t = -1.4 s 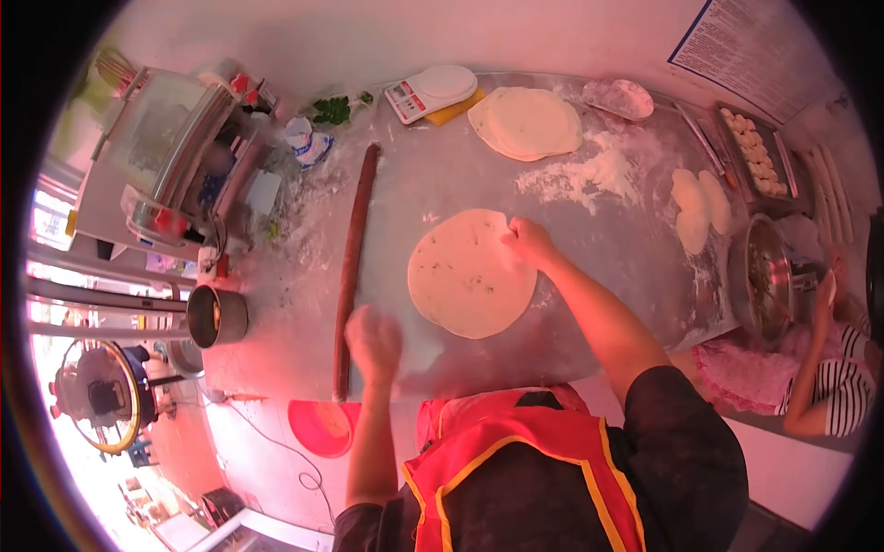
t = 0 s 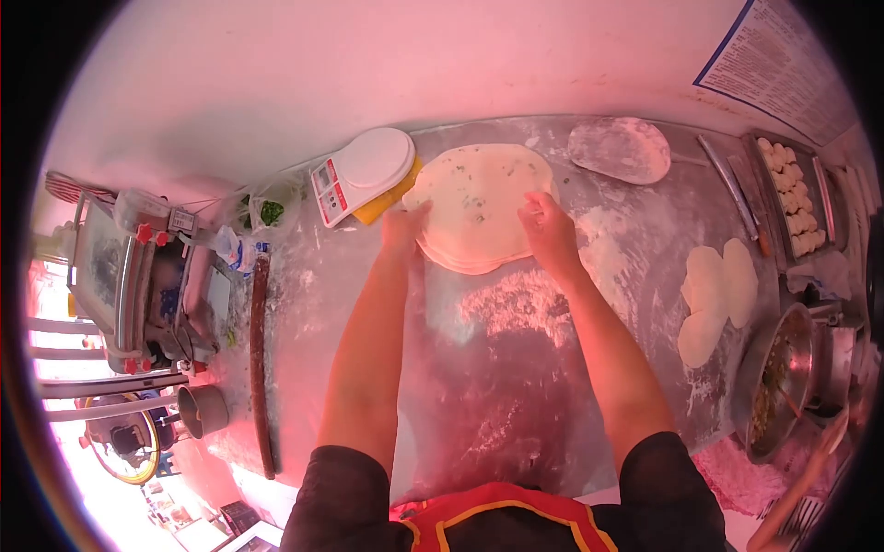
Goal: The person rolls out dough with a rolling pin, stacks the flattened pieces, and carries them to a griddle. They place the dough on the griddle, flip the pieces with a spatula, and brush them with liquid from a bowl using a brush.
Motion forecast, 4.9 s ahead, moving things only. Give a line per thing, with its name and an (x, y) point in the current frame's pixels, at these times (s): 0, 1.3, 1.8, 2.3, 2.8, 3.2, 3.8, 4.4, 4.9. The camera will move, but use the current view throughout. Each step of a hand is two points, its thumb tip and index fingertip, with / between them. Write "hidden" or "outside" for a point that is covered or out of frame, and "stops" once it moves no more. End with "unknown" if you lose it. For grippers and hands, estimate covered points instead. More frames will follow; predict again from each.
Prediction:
flat round herb dough: (479, 201) (565, 179) (678, 304) (640, 340) (569, 372) (505, 457) outside outside outside
small metal oil pot: (202, 410) (202, 410) (202, 410) (202, 410) (202, 410) (202, 410) (203, 412) outside outside
orange brush with blue band: hidden hidden hidden hidden hidden (192, 446) (197, 433) outside outside
left hand: (429, 209)/(418, 211) (576, 234)/(568, 219) (568, 189)/(563, 175) (426, 230)/(424, 215) (492, 366)/(489, 326) (386, 402)/(366, 378) (207, 436)/(213, 435) outside outside
right hand: (524, 210)/(528, 197) (551, 174)/(541, 164) (681, 272)/(713, 242) (635, 297)/(662, 264) (541, 344)/(563, 305) (471, 428)/(479, 396) (274, 538)/(260, 533) outside outside

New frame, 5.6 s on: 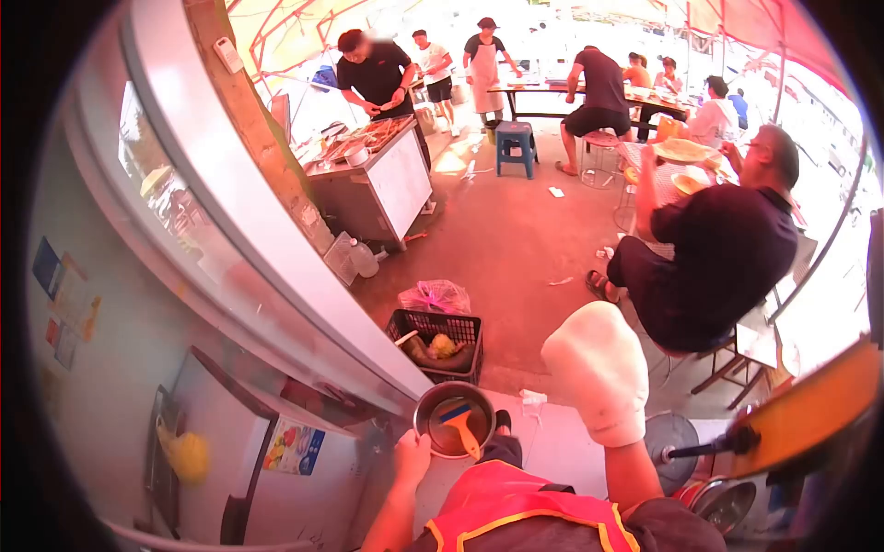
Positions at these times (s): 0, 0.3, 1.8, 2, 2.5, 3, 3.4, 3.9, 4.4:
flat round herb dough: (599, 368) (587, 242) (483, 80) (469, 77) (446, 80) (414, 86) (385, 91) (353, 101) (330, 118)
small metal oil pot: (454, 420) (475, 287) (460, 99) (452, 97) (431, 99) (390, 106) (355, 115) (341, 131) (334, 143)
orange brush with blue band: (463, 428) (476, 274) (459, 88) (451, 87) (432, 88) (394, 93) (360, 99) (344, 114) (331, 131)
left hand: (424, 434)/(423, 440) (451, 298)/(451, 304) (452, 102)/(452, 106) (446, 100)/(445, 104) (427, 101)/(427, 103) (391, 106)/(392, 107) (360, 112)/(361, 113) (347, 121)/(349, 125) (338, 131)/(342, 135)
right hand: (578, 364)/(584, 338) (564, 224)/(568, 206) (473, 76)/(473, 73) (460, 74)/(459, 71) (441, 76)/(439, 75) (409, 83)/(407, 82) (381, 90)/(378, 89) (349, 101)/(348, 101) (328, 115)/(327, 115)

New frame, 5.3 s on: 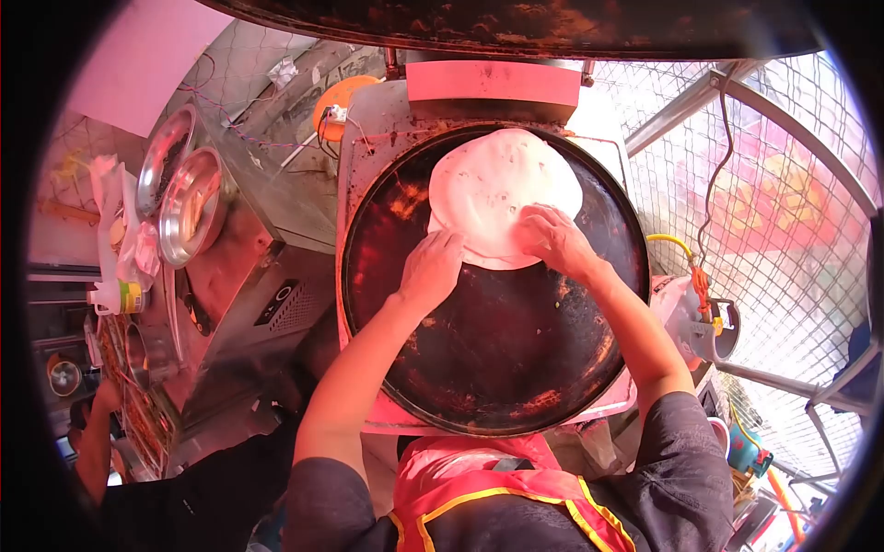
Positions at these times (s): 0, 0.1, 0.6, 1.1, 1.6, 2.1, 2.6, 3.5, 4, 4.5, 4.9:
flat round herb dough: (504, 193) (505, 193) (505, 179) (444, 273) (429, 314) stops
flat round herb dough: hidden hidden hidden (508, 202) (514, 199) (513, 186) (519, 195) (547, 346) stops
flat round herb dough: hidden hidden hidden hidden hidden hidden hidden (514, 208) (497, 203) (377, 270) (334, 319)
flat round herb dough: hidden hidden hidden hidden hidden hidden hidden hidden hidden (509, 192) (489, 188)
left hand: (462, 256)/(459, 240) (470, 248)/(470, 232) (492, 227)/(492, 216) (384, 308)/(391, 305) (498, 272)/(497, 254) (526, 232)/(517, 222) (498, 246)/(494, 239) (491, 253)/(489, 235) (468, 251)/(468, 237) (400, 239)/(393, 242) (363, 284)/(357, 282)
right hand: (529, 245)/(523, 220) (534, 248)/(525, 229) (529, 221)/(526, 203) (450, 337)/(441, 325) (567, 231)/(562, 220) (559, 213)/(550, 198) (560, 248)/(552, 237) (573, 248)/(578, 231) (539, 184)/(548, 187) (482, 206)/(498, 167) (439, 193)/(456, 158)

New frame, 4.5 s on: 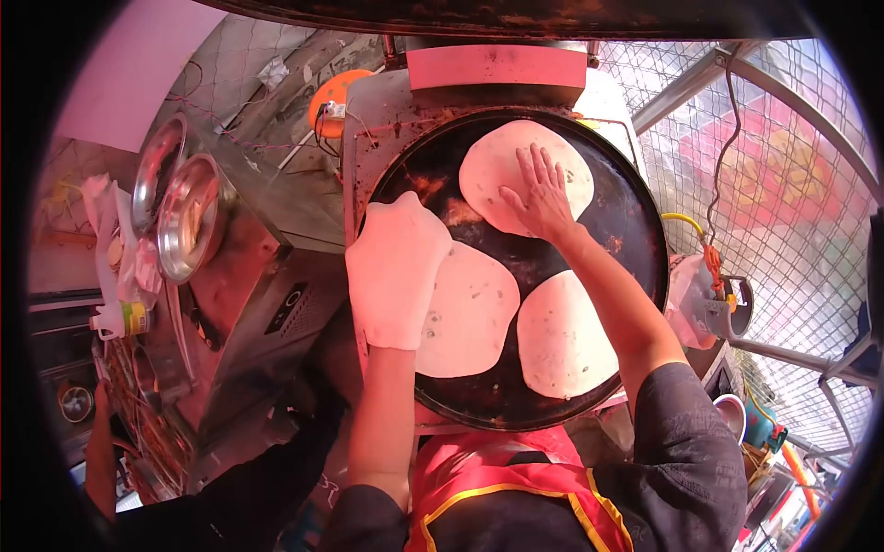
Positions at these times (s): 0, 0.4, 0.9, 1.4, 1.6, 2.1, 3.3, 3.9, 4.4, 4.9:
flat round herb dough: (456, 309) (456, 309) (456, 309) (451, 310) (441, 308) (439, 299) stops
flat round herb dough: (570, 334) (570, 334) (569, 330) (566, 333) (575, 331) (575, 331) (559, 345) stops
flat round herb dough: (396, 269) (355, 324) (463, 221) (591, 220) (591, 220) (591, 220) (591, 220) (590, 221) (593, 225) (595, 229)
flat round herb dough: (525, 178) (504, 176) (487, 180) (487, 180) (487, 180) (487, 180) (487, 180) (487, 180) (483, 176) (478, 175)
left hand: (420, 234)/(412, 238) (385, 285)/(378, 284) (555, 203)/(542, 199) (512, 322)/(507, 281) (441, 305)/(414, 271) unknown
right hand: (498, 194)/(512, 152) (452, 183)/(467, 146) (595, 307)/(615, 272) (582, 322)/(590, 286) (487, 322)/(488, 284) (433, 320)/(440, 281) (546, 368)/(538, 336) (591, 258)/(593, 226) (565, 237)/(568, 200) (578, 236)/(576, 203)

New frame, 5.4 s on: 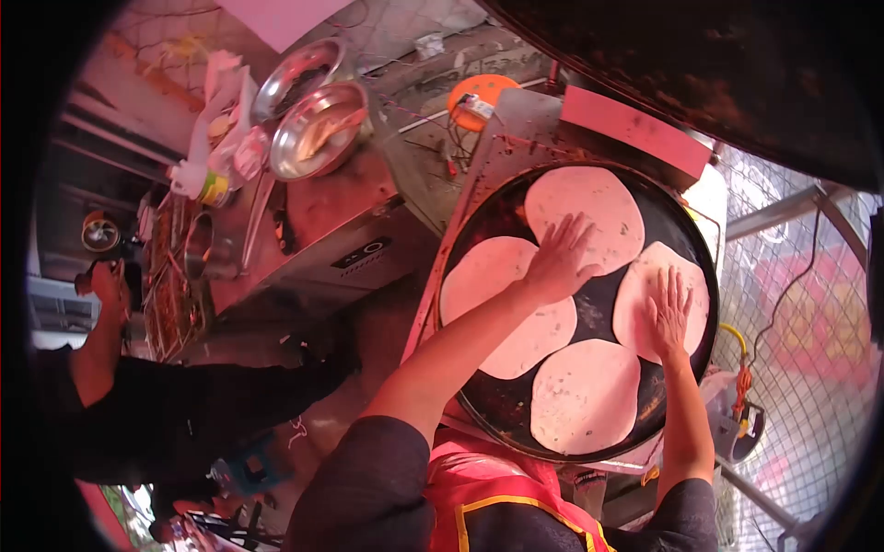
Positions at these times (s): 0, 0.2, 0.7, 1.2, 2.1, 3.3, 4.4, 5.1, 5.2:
small metal oil pot: (211, 246) (211, 246) (208, 249) (227, 287) (416, 274) (407, 263) (356, 305) (375, 308) (389, 303)
orange brush with blue band: hidden hidden (210, 251) (189, 306) (453, 298) (623, 230) (564, 283) (549, 321) (482, 361)
left hand: (589, 268)/(583, 225) (382, 285)/(359, 258) (192, 269)/(203, 275) (193, 303)/(201, 305) (362, 270)/(358, 276) (357, 275)/(357, 284) (317, 318)/(318, 317) (329, 323)/(331, 320) (342, 316)/(343, 311)
right hand: (649, 299)/(663, 271) (649, 301)/(662, 272) (458, 325)/(449, 285) (200, 327)/(194, 314) (463, 293)/(465, 288) (621, 243)/(621, 229) (561, 279)/(562, 274) (547, 329)/(551, 319) (491, 364)/(490, 354)

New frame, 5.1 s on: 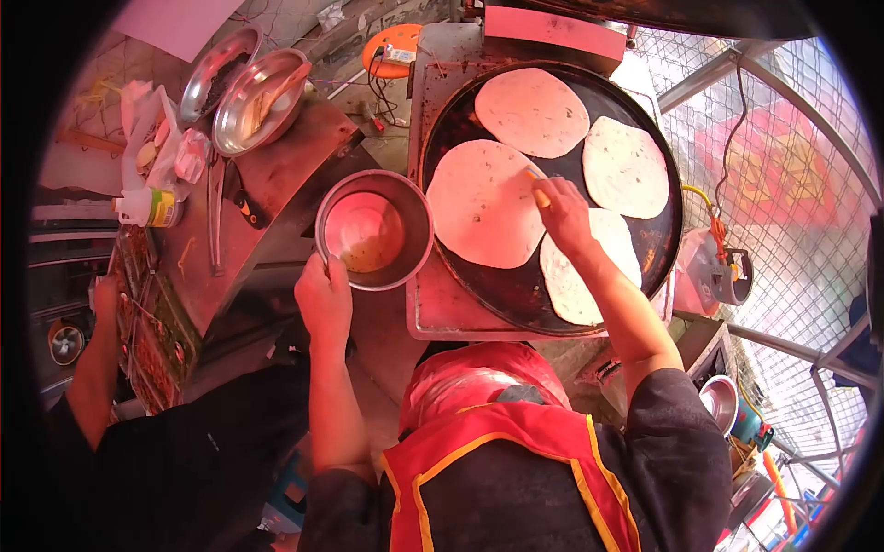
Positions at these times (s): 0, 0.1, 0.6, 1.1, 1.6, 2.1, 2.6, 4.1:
small metal oil pot: (374, 229) (388, 218) (509, 212) (466, 191) (491, 211) (550, 213) (565, 176) (433, 208)
orange brush with blue band: (539, 190) (493, 246) (510, 201) (645, 231) (662, 280) (673, 253) (646, 190) (585, 154)
left hand: (333, 259)/(333, 259) (346, 245)/(344, 243) (470, 203)/(457, 200) (420, 198)/(412, 204) (444, 215)/(434, 220) (512, 205)/(499, 207) (532, 168)/(519, 171) (385, 232)/(380, 240)
right hand: (540, 197)/(540, 188) (501, 246)/(498, 237) (516, 207)/(519, 198) (641, 231)/(643, 226) (654, 285)/(656, 278) (670, 251)/(666, 248) (653, 187)/(649, 183) (609, 155)/(600, 151)

